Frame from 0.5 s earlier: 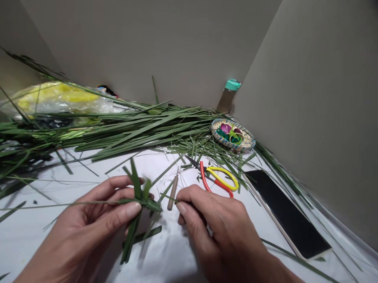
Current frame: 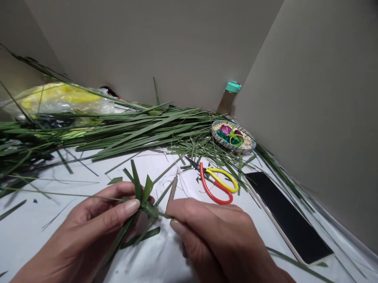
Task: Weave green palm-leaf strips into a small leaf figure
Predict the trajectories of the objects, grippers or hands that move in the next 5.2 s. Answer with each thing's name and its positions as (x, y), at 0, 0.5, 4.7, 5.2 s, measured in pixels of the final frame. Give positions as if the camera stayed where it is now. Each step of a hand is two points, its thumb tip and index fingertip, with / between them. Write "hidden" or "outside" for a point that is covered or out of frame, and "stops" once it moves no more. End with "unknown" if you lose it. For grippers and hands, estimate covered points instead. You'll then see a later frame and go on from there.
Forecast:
woven green palm-leaf figure: (144, 207) (143, 224) (135, 218) (135, 218)
left hand: (138, 192)/(134, 180) (148, 210)/(134, 196) unknown

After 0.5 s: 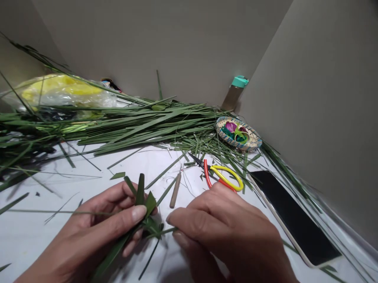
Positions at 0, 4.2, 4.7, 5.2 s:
woven green palm-leaf figure: (148, 220) (139, 214) stops

